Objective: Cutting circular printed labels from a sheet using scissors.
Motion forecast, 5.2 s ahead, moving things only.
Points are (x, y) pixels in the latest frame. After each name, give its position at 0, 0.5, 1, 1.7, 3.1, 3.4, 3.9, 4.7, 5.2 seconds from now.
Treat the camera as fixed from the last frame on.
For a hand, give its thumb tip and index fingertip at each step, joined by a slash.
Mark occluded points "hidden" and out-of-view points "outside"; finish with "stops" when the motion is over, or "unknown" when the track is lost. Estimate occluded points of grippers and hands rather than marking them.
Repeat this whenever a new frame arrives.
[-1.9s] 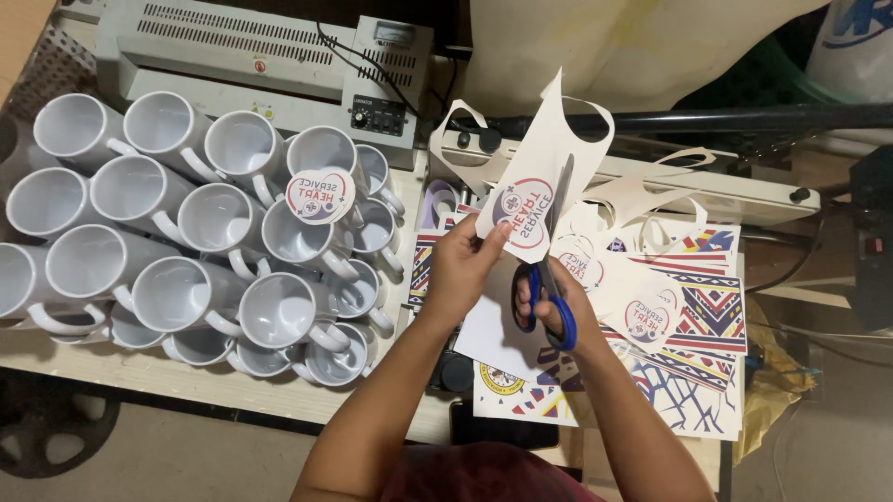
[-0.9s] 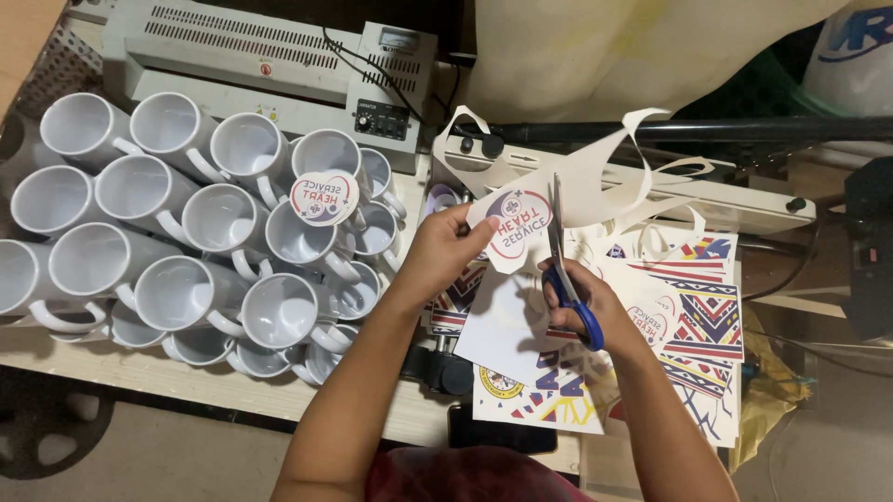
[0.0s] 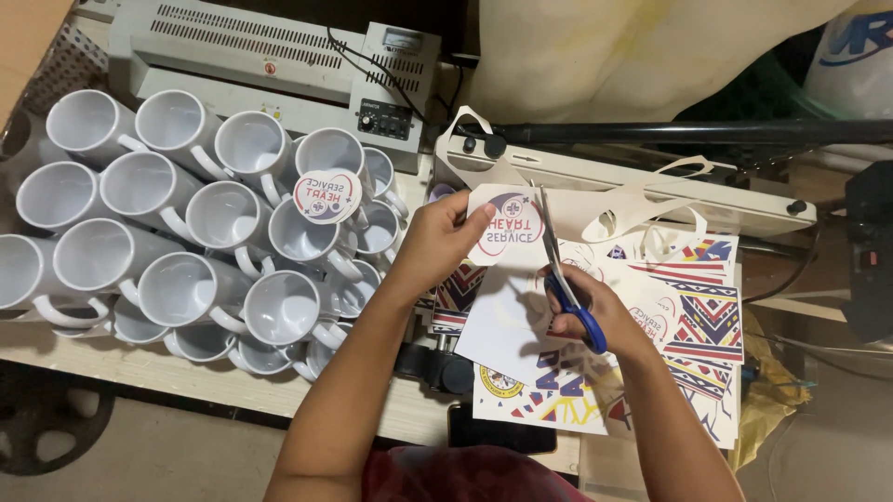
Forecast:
blue-handled scissors: (560, 275) (559, 278) (559, 280) (571, 289) (555, 293) (553, 295) (549, 296) (546, 299) (554, 295)
round Service Heart paper label: (508, 226) (510, 232) (507, 235) (499, 244) (507, 231) (502, 233) (499, 229) (505, 237) (508, 245)
left hand: (491, 208)/(497, 209) (499, 218)/(482, 234) (499, 217)/(499, 226) (497, 224)/(470, 240) (511, 230)/(513, 224) (506, 234)/(508, 244) (496, 223)/(494, 240) (506, 233)/(509, 240) (515, 241)/(490, 263)
right hand: (553, 332)/(541, 279) (565, 337)/(539, 281) (555, 337)/(541, 284) (564, 342)/(555, 283) (544, 337)/(533, 287) (539, 340)/(533, 292) (537, 345)/(532, 293) (532, 345)/(525, 295) (549, 344)/(532, 289)

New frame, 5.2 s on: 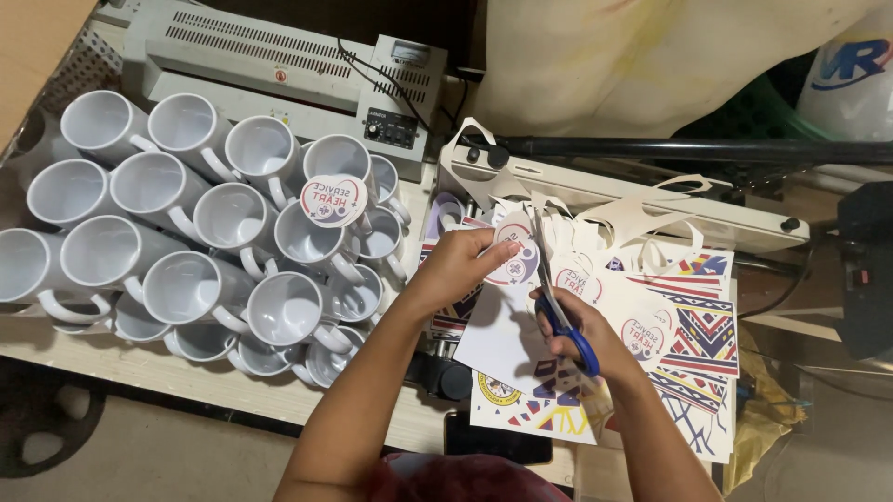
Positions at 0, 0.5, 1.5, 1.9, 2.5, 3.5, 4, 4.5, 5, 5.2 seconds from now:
round Service Heart paper label: (511, 252) (509, 254) (496, 236) (501, 238) (501, 239) (507, 243) (509, 246) (506, 242) stops
left hand: (517, 248)/(492, 270) (513, 246)/(483, 265) (490, 231)/(500, 218) (514, 241)/(515, 248) (516, 245)/(515, 251) (519, 253)/(512, 266) (518, 253)/(508, 267) (513, 251)/(510, 259) (507, 246)/(498, 263) (506, 248)/(499, 260)
right hand: (549, 350)/(532, 297) (547, 351)/(541, 298) (534, 350)/(535, 301) (542, 354)/(519, 296) (538, 346)/(523, 291) (543, 349)/(529, 292) (562, 359)/(532, 296) (566, 361)/(548, 301) (564, 365)/(547, 303) (561, 367)/(546, 304)

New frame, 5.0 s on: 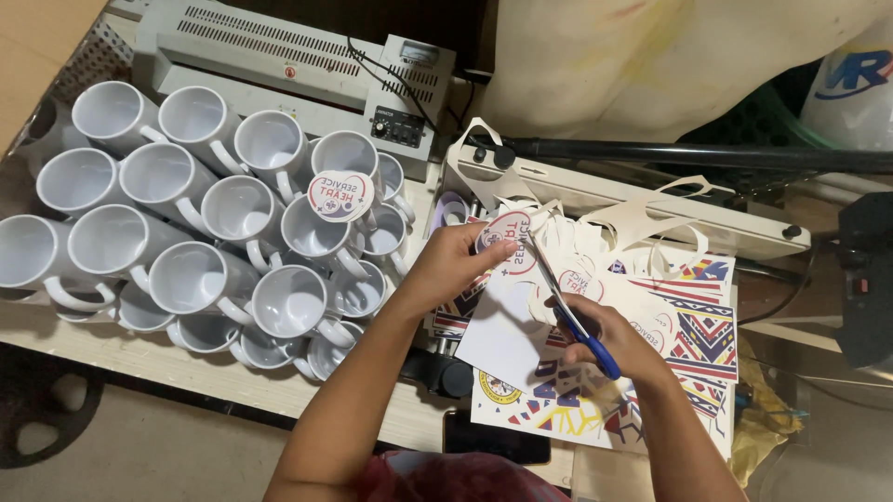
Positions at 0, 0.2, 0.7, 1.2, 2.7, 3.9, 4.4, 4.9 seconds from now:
blue-handled scissors: (567, 310) (564, 310) (553, 310) (546, 312) (346, 146) (609, 282) (603, 293) (606, 304)
round Service Heart paper label: (508, 243) (507, 243) (513, 253) (517, 259) (320, 192) (338, 191) stops
left hand: (513, 246)/(504, 263) (512, 248)/(505, 260) (519, 257)/(515, 264) (520, 262)/(517, 266) (314, 189)/(295, 173) (549, 341)/(559, 285) (536, 313)/(542, 286) (541, 293)/(546, 273)
right hand: (566, 366)/(550, 305) (563, 368)/(549, 307) (566, 364)/(529, 309) (566, 360)/(521, 310) (339, 185)/(353, 142) (580, 315)/(615, 271) (590, 328)/(613, 281) (606, 333)/(611, 286)

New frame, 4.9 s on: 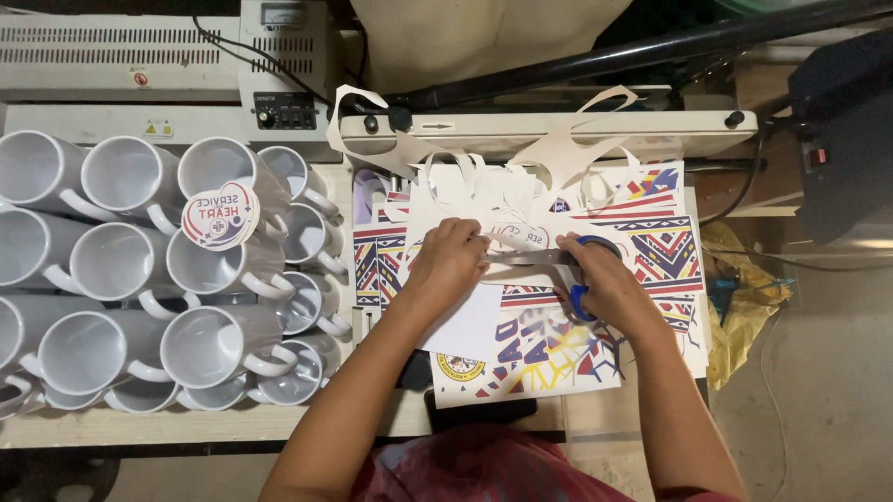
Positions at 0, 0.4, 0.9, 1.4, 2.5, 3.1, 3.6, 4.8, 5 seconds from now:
blue-handled scissors: (558, 259) (565, 258) (581, 240) (503, 256) (449, 283) (451, 275) (458, 275) (461, 241) (462, 241)
Service Heart label on white paper: (516, 237) (516, 237) (520, 247) (461, 234) (409, 200) (405, 197) (402, 201) (404, 179) (404, 177)
paper strip end with Service Heart print: (614, 244) (614, 244) (595, 231) (574, 180) (505, 38) (501, 37) (514, 67) (541, 117) (537, 125)
left hand: (485, 266)/(486, 242) (494, 255)/(491, 247) (514, 255)/(494, 246) (438, 227)/(441, 221) (386, 225)/(394, 222) (381, 221)/(388, 212) (373, 218)/(379, 206) (371, 171)/(382, 168) (374, 165)/(384, 163)
right hand: (564, 290)/(559, 239) (562, 297)/(565, 243) (600, 264)/(601, 224) (520, 229)/(511, 231) (468, 346)/(427, 271) (438, 323)/(433, 271) (438, 326)/(441, 274) (439, 282)/(444, 242) (443, 281)/(446, 240)

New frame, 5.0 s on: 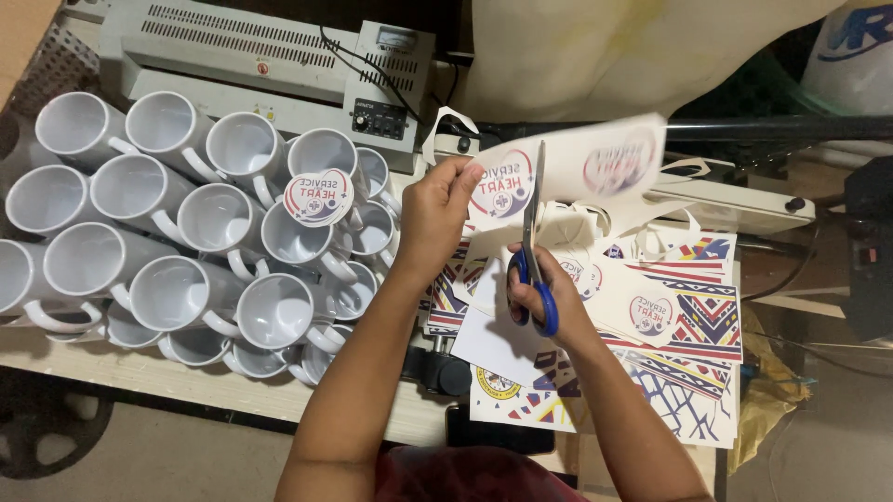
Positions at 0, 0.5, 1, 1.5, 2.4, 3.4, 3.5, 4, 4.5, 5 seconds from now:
blue-handled scissors: (530, 254) (539, 237) (545, 235) (557, 241) (547, 244) (552, 252) (552, 252) (550, 252) (536, 249) (530, 246)
Service Heart label on white paper: (501, 184) (507, 179) (505, 184) (504, 190) (498, 150) (497, 164) (497, 164) (511, 178) (515, 183) (521, 189)
paper strip end with Service Heart print: (618, 163) (625, 170) (609, 179) (602, 194) hidden hidden hidden hidden hidden hidden
left hand: (479, 168)/(483, 170) (486, 155)/(488, 160) (487, 156)/(485, 165) (489, 160)/(490, 167) (494, 169)/(501, 175) (483, 174)/(486, 189) (483, 173)/(484, 189) (496, 181)/(501, 189) (501, 189)/(504, 202) (509, 196)/(506, 213)
right hand: (510, 285)/(512, 251) (523, 267)/(518, 235) (527, 270)/(524, 236) (545, 278)/(537, 239) (532, 279)/(525, 247) (536, 293)/(533, 248) (538, 295)/(537, 247) (545, 299)/(528, 253) (553, 289)/(512, 250) (556, 283)/(506, 242)

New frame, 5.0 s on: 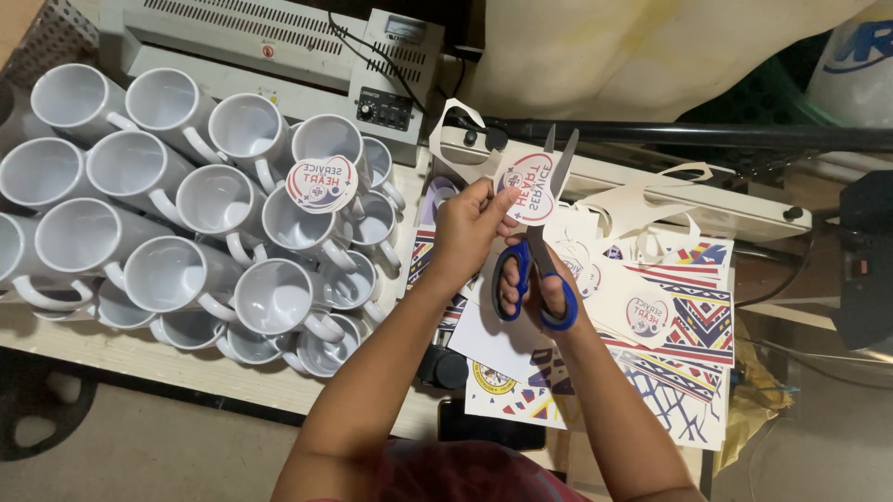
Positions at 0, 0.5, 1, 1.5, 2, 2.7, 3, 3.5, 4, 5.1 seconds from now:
blue-handled scissors: (536, 244) (544, 246) (550, 245) (552, 248) (553, 258) (549, 259) (542, 267) (549, 257) (548, 257) (567, 260)
Service Heart label on white paper: (529, 187) (524, 188) (523, 195) (512, 191) (504, 192) (511, 179) (505, 184) (515, 188) (513, 189) (518, 199)
left hand: (516, 193)/(512, 211) (509, 191)/(502, 208) (508, 190)/(504, 210) (498, 179)/(498, 196) (494, 173)/(492, 183) (523, 216)/(516, 194) (513, 194)/(518, 201) (522, 199)/(528, 201) (521, 201)/(525, 209) (516, 205)/(517, 214)
right hand: (562, 283)/(511, 240) (535, 282)/(520, 241) (552, 288)/(527, 241) (542, 291)/(531, 249) (544, 298)/(535, 255) (532, 294)/(529, 259) (526, 300)/(523, 265) (549, 299)/(525, 251) (538, 291)/(527, 250) (551, 297)/(545, 258)

